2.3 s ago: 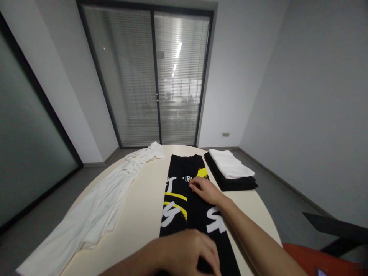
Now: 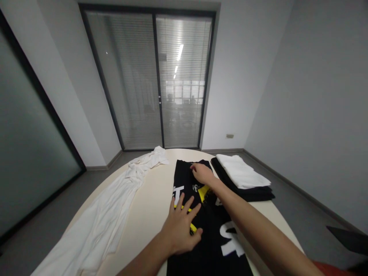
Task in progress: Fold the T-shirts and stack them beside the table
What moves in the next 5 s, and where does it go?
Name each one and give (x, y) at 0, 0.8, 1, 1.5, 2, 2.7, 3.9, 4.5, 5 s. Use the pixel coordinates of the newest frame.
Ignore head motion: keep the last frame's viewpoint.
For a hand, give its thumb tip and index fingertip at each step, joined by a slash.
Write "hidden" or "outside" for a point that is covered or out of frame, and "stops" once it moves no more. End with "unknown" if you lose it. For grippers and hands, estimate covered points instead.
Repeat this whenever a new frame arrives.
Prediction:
black T-shirt with yellow and white print: (200, 209) (202, 217) (201, 218) (202, 218) (203, 218) (202, 217) (197, 210) (193, 199) (197, 208)
left hand: (203, 232)/(201, 205) (207, 232)/(213, 231) (206, 227)/(210, 227) outside/(224, 271) outside outside/(230, 249) (179, 182)/(178, 175) (177, 173)/(177, 168) (196, 218)/(199, 205)
right hand: (194, 170)/(190, 169) (203, 190)/(199, 188) (202, 191)/(197, 189) (202, 192)/(199, 190) (201, 190)/(199, 188) (199, 195)/(197, 186) (207, 181)/(205, 177) (202, 171)/(202, 169) (201, 187)/(200, 178)

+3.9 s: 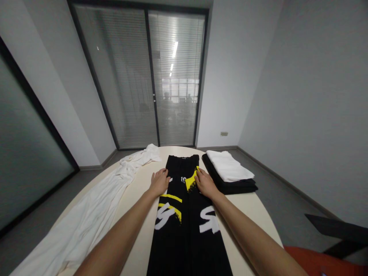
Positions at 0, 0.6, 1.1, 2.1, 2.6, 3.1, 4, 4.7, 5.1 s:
black T-shirt with yellow and white print: (186, 203) (183, 194) (184, 200) (185, 209) (185, 209) (184, 209) (183, 204) (182, 192) (183, 189)
left hand: (169, 177)/(169, 171) (168, 169)/(168, 164) (181, 210)/(185, 198) outside outside (190, 267)/(195, 264) (189, 234)/(186, 218) (172, 206)/(172, 193) (168, 203)/(165, 185)
right hand: (196, 176)/(195, 172) (191, 167)/(192, 165) (190, 181)/(189, 173) (190, 200)/(187, 195) (191, 202)/(187, 195) (198, 224)/(192, 238) (185, 255)/(184, 240) (188, 195)/(186, 192) (190, 191)/(188, 186)

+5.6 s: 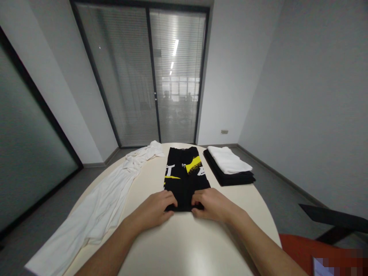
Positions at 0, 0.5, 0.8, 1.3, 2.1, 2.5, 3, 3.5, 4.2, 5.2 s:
black T-shirt with yellow and white print: (186, 178) (184, 205) (184, 205) (185, 207) (185, 207) (185, 199) (183, 194) (182, 194) (182, 212) (182, 208)
left hand: (170, 212)/(176, 209) outside/(173, 265) (168, 212)/(168, 205) (163, 221)/(166, 215) (165, 218)/(170, 211) (166, 184)/(167, 181) (165, 184)/(166, 172) (164, 190)/(169, 181) (166, 197)/(167, 190) (165, 191)/(166, 190)
right hand: (195, 211)/(194, 209) outside/(199, 268) (201, 217)/(205, 216) (207, 219)/(205, 209) (207, 219)/(207, 211) (201, 183)/(200, 180) (196, 182)/(193, 172) (193, 240)/(188, 222) outside/(195, 271) (196, 190)/(198, 191)

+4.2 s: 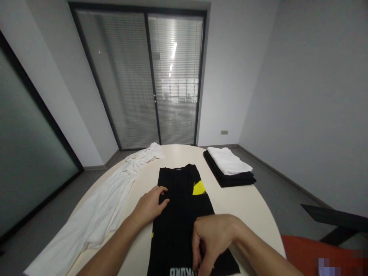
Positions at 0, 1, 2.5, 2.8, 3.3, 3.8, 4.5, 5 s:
black T-shirt with yellow and white print: (182, 215) (182, 210) (182, 197) stops
left hand: (166, 200)/(167, 192) (165, 193)/(166, 192) (159, 168)/(157, 164) (178, 181)/(175, 172) (196, 238)/(205, 213) (184, 219)/(192, 203) (215, 254)/(222, 228) (164, 172)/(162, 169)
right hand: outside/(195, 275) (197, 191)/(198, 192) (192, 162)/(191, 158) (184, 172)/(182, 168) (187, 176)/(184, 170) (190, 173)/(186, 170) (189, 174)/(186, 171) (191, 172)/(189, 168)

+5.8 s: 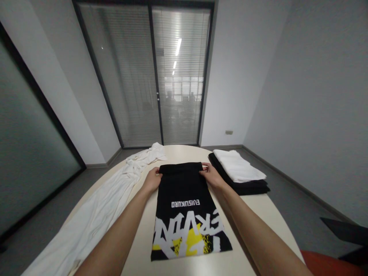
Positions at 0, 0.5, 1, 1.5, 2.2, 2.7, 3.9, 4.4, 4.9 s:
black T-shirt with yellow and white print: (186, 208) (187, 209) (187, 208) (186, 189) (188, 202) (186, 202) (187, 202) (186, 204) (183, 204)
left hand: (162, 175)/(164, 172) (170, 175)/(169, 172) (166, 174)/(167, 169) (170, 165)/(168, 162) (167, 215)/(166, 209) (165, 190)/(165, 182) (159, 186)/(164, 183) (163, 181)/(166, 172) (171, 202)/(174, 183)
right hand: (199, 172)/(199, 165) (202, 173)/(196, 166) (200, 171)/(201, 166) (202, 164)/(202, 160) (212, 212)/(211, 204) (205, 201)/(204, 201) (205, 180)/(201, 177) (196, 194)/(191, 181) (199, 227)/(187, 198)

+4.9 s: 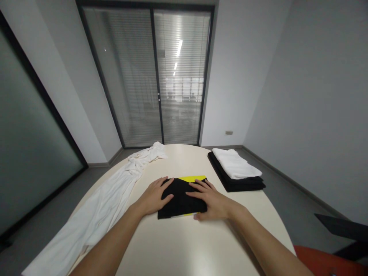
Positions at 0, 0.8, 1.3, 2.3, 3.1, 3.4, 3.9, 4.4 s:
black T-shirt with yellow and white print: (183, 197) (191, 211) (196, 209) (221, 165) (238, 159) stops
left hand: (172, 196)/(174, 179) (181, 210)/(183, 198) (193, 219)/(196, 199) (182, 202)/(177, 188) (182, 202)/(177, 188) (182, 202)/(177, 188) (159, 187)/(155, 180) (141, 186)/(144, 182)
right hand: (198, 218)/(186, 192) (204, 185)/(214, 194) (202, 187)/(207, 193) (215, 146)/(221, 148) (236, 148)/(240, 151) (219, 150)/(222, 146) (215, 149)/(215, 148) (202, 177)/(200, 176)

